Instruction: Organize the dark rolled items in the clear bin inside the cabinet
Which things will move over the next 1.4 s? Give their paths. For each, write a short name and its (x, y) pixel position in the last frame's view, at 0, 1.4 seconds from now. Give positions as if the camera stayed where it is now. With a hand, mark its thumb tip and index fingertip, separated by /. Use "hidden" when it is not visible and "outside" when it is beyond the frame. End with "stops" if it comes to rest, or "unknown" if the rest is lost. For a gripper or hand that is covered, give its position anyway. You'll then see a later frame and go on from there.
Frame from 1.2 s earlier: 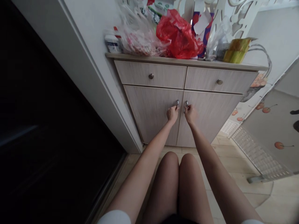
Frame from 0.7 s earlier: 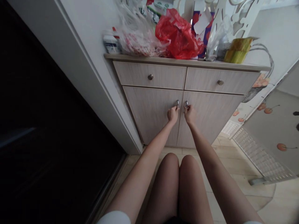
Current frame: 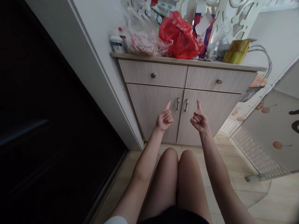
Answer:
left hand: (169, 110)/(171, 102) (172, 117)/(172, 115)
right hand: (194, 113)/(196, 101) (193, 118)/(193, 120)

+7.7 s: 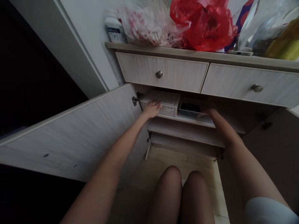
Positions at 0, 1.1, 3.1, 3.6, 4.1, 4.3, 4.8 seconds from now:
light wood cabinet door: (86, 146) (86, 146) (111, 146) (142, 143) (161, 130) (162, 127) (162, 122)
light wood cabinet door: (264, 165) (264, 165) hidden (250, 162) (234, 145) (231, 141) (229, 135)
left hand: (161, 106)/(160, 103) (161, 106)/(160, 103) (64, 166)/(67, 164) (133, 162)/(135, 156) (182, 132)/(182, 131) (186, 126)/(186, 126) (190, 118)/(189, 118)
right hand: (196, 116)/(196, 106) (218, 112)/(235, 112) unknown

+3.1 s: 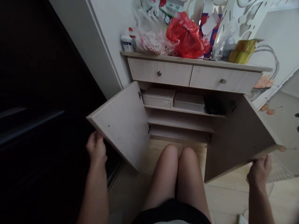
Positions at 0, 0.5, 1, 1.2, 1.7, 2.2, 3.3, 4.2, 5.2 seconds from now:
light wood cabinet door: (125, 124) (148, 120) (160, 114) (161, 112) (160, 110) (160, 109) (160, 110) (158, 117) (128, 124)
light wood cabinet door: hidden (219, 127) (211, 119) (210, 118) (209, 115) (209, 115) (208, 116) (211, 121) (235, 139)
left hand: (100, 132)/(100, 132) (145, 128)/(144, 127) (175, 114)/(176, 114) (179, 110)/(179, 111) (181, 105)/(181, 106) (182, 103)/(181, 104) (178, 98)/(179, 108) (172, 115)/(173, 117) (106, 134)/(106, 133)

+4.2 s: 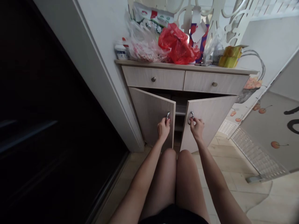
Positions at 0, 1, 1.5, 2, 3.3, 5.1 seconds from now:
light wood cabinet door: (154, 122) (124, 131) (118, 129) (109, 128) stops
light wood cabinet door: (206, 123) (230, 139) (250, 143) (250, 138) stops
clear plastic bin: (184, 105) (184, 105) (184, 105) (184, 105) (181, 127) (179, 146)
left hand: (169, 120)/(169, 121) (102, 142)/(102, 141) unknown
right hand: (192, 119)/(191, 120) (249, 155)/(250, 154) (281, 161)/(284, 168) (225, 121)/(224, 118) (201, 134)/(201, 136) (203, 115)/(205, 115)

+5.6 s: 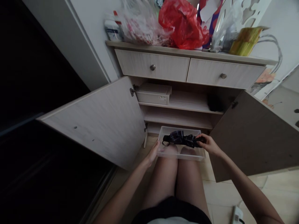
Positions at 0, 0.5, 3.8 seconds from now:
right hand: (196, 142)/(196, 139) (192, 140)/(192, 138) (214, 111)/(219, 108)

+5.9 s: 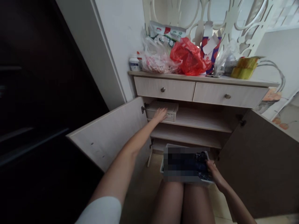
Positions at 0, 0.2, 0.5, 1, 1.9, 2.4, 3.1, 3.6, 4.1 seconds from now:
clear plastic bin: hidden (187, 164) (186, 163) (187, 163) (209, 147) (205, 138) (206, 139) hidden hidden
white box-shaped bin housing: (163, 111) (162, 111) (168, 113) (172, 114) (162, 124) (166, 127) (180, 133) (187, 126) (189, 118)
left hand: (167, 117)/(168, 111) (167, 114)/(170, 112) (175, 116)/(177, 114) (158, 110)/(156, 115) (142, 123)/(144, 124) (146, 127)/(148, 127) (160, 131)/(161, 132) (169, 123)/(168, 125) (174, 115)/(173, 118)

